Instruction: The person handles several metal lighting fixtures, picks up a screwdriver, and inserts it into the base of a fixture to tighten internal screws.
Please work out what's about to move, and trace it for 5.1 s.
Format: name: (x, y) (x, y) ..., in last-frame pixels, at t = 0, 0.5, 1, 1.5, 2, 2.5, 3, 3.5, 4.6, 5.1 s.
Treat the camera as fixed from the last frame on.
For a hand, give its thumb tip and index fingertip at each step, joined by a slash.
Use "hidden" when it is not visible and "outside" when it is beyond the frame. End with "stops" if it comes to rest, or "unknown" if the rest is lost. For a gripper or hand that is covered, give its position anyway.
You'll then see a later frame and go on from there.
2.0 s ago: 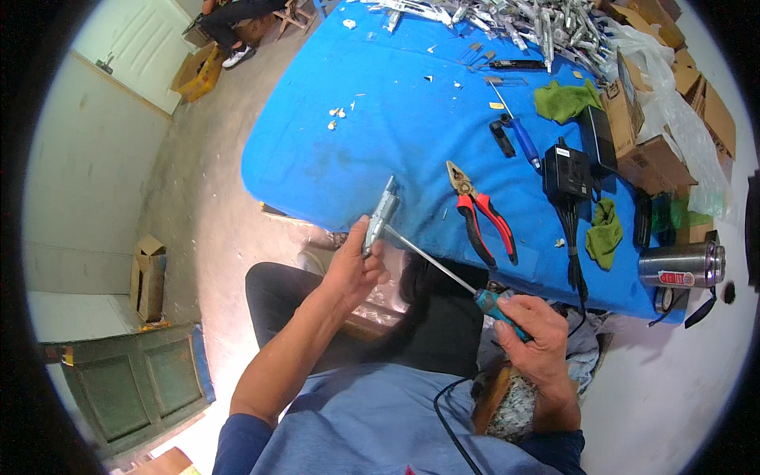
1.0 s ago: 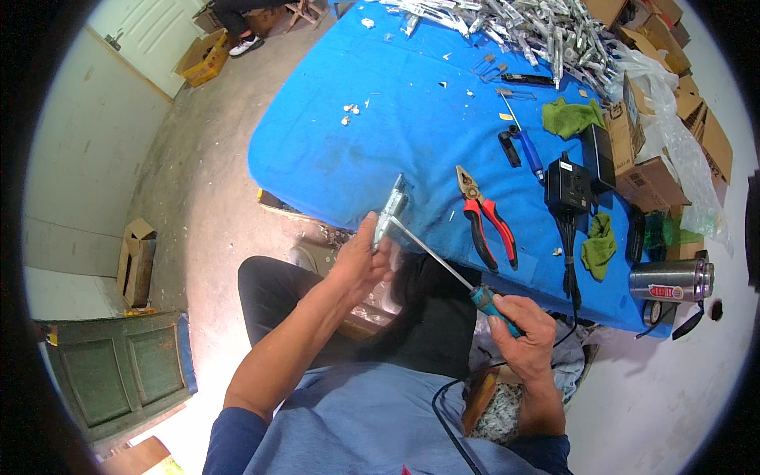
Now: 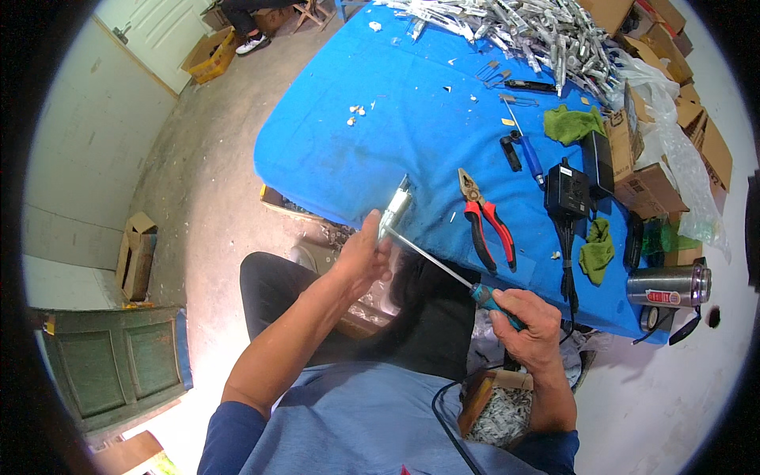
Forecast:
teal-handled screwdriver: (464, 281) (472, 279) (472, 275) (462, 280) (462, 275) (455, 277) (447, 280) (441, 280) (439, 283) (438, 277)
right hand: (495, 317)/(498, 294) (504, 314)/(508, 294) (503, 305)/(503, 287) (487, 323)/(495, 294) (492, 315)/(492, 285) (484, 313)/(484, 289) (473, 313)/(470, 287) (460, 312)/(460, 281) (462, 312)/(452, 291) (462, 306)/(454, 285)

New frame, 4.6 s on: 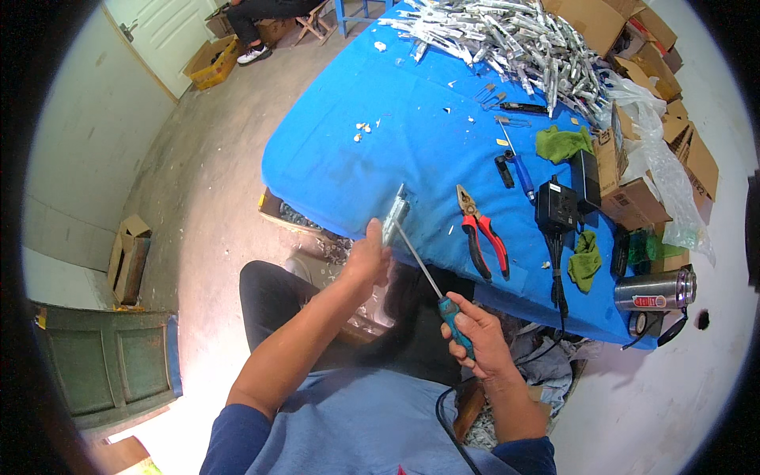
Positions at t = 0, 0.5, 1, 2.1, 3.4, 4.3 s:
teal-handled screwdriver: (437, 291) (436, 285) (441, 283) stops
right hand: (459, 317)/(449, 298) (460, 311)/(451, 293) (465, 306)/(454, 289) (474, 295)/(460, 284) (462, 312)/(456, 291) (461, 308)/(456, 287)

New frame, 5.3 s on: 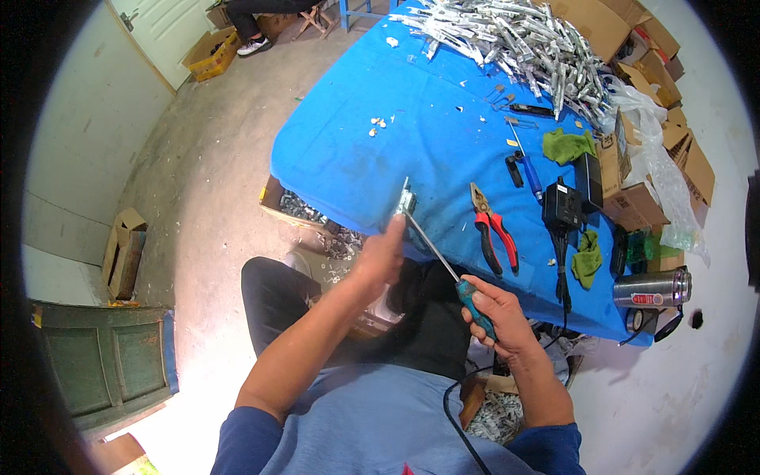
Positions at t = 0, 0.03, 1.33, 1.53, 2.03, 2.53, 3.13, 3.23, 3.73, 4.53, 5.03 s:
teal-handled screwdriver: (454, 274) (453, 274) (452, 266) (449, 267) (452, 269) (472, 215) (420, 185) (419, 185) (439, 199) (452, 207) (466, 223)
slim silver metal fixture: (404, 210) (403, 210) (398, 208) (398, 206) (401, 209) (408, 226) (399, 231) (401, 229) (414, 236) (426, 239) (427, 241)
left hand: (398, 216)/(393, 252) (399, 217)/(393, 253) (398, 214)/(392, 253) (398, 213)/(386, 252) (399, 216)/(390, 254) (406, 237)/(393, 270) (410, 256)/(406, 288) (414, 258)/(407, 286) (413, 261)/(417, 285) (428, 261)/(422, 284) (429, 258)/(414, 277)
right hand: (475, 295)/(464, 281) (475, 295)/(464, 281) (475, 285)/(463, 274) (466, 291)/(463, 272) (472, 290)/(465, 275) (464, 258)/(467, 248) (401, 230)/(426, 218) (403, 229)/(426, 216) (425, 241)/(422, 225) (438, 246)/(432, 231) (458, 263)/(454, 254)

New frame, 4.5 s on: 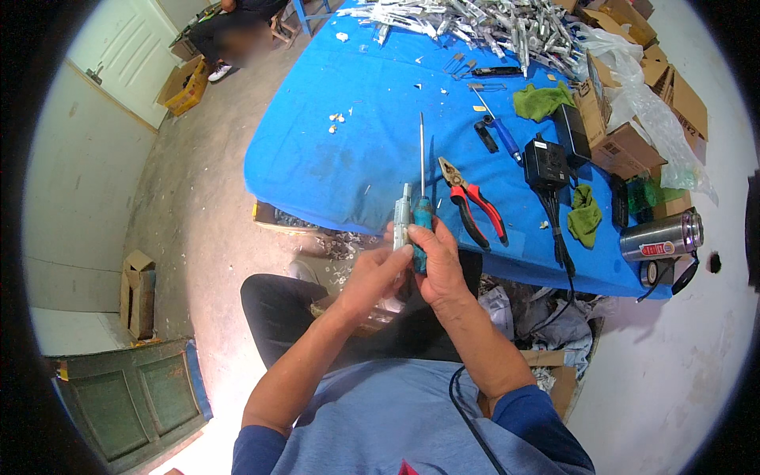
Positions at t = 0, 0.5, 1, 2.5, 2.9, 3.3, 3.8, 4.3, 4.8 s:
teal-handled screwdriver: (423, 186) (441, 200) (445, 207) (426, 205) (412, 205) (401, 204) (375, 221) (380, 190) (380, 169)
slim silver metal fixture: (401, 224) (405, 226) (410, 228) (403, 225) (402, 232) (397, 237) (395, 245) (391, 226) (390, 212)
left hand: (406, 247)/(407, 270) (410, 243)/(399, 264) (416, 247)/(406, 262) (406, 240)/(400, 272) (408, 243)/(412, 284) (404, 256)/(404, 298) (345, 215)/(366, 250) (356, 225)/(366, 250) (362, 224)/(363, 245)
right hand: (414, 229)/(407, 215) (438, 243)/(434, 234) (445, 251)/(446, 235) (428, 247)/(432, 231) (417, 246)/(410, 234) (415, 247)/(403, 230) (420, 248)/(399, 231) (419, 214)/(406, 198) (413, 190)/(405, 171)

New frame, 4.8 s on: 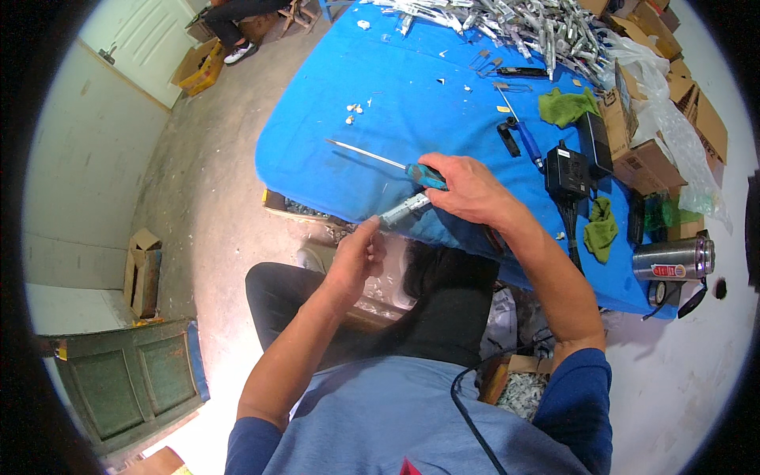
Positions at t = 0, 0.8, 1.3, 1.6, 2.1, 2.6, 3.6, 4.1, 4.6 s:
teal-handled screwdriver: (397, 165) (393, 183) (416, 157) (481, 246) (482, 277) (482, 271) (483, 263) stops
slim silver metal fixture: (405, 210) (407, 213) (415, 208) (413, 206) (418, 203) (416, 202) (411, 196) stops
left hand: (375, 220)/(375, 242) (385, 216)/(383, 234) (396, 214)/(388, 243) (394, 215)/(389, 244) (398, 216)/(395, 244) (402, 219)/(400, 247) (406, 217)/(401, 252) stops
right hand: (430, 190)/(423, 169) (432, 205)/(419, 181) (447, 195)/(443, 167) (509, 285)/(508, 250) (504, 314)/(501, 284) (505, 309)/(502, 280) (507, 296)/(499, 267) stops

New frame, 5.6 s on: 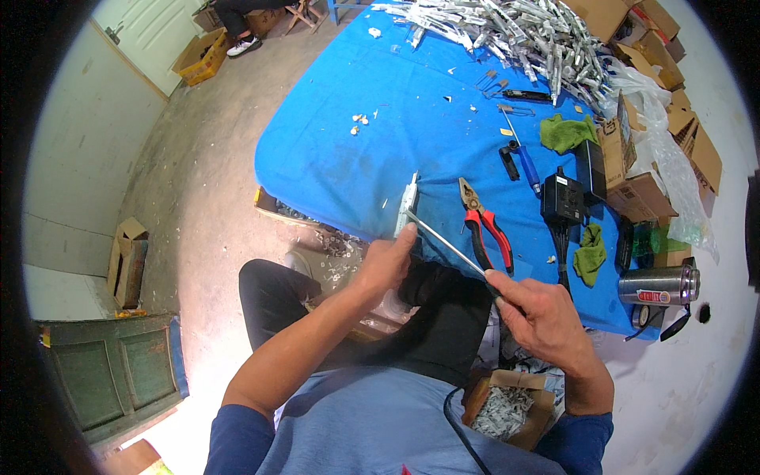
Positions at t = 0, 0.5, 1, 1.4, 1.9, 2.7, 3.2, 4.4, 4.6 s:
teal-handled screwdriver: (477, 268) (479, 265) (467, 260) (498, 252) (501, 269) (503, 270) (489, 272) stops
slim silver metal fixture: (406, 208) (407, 203) (406, 201) (425, 215) (425, 213) (424, 210) (417, 205) stops
right hand: (505, 302)/(494, 276) (506, 295)/(495, 269) (496, 290)/(487, 264) (524, 285)/(515, 258) (524, 301)/(516, 274) (530, 295)/(520, 272) (512, 303)/(504, 276) (506, 293)/(498, 266) (508, 289)/(497, 266)

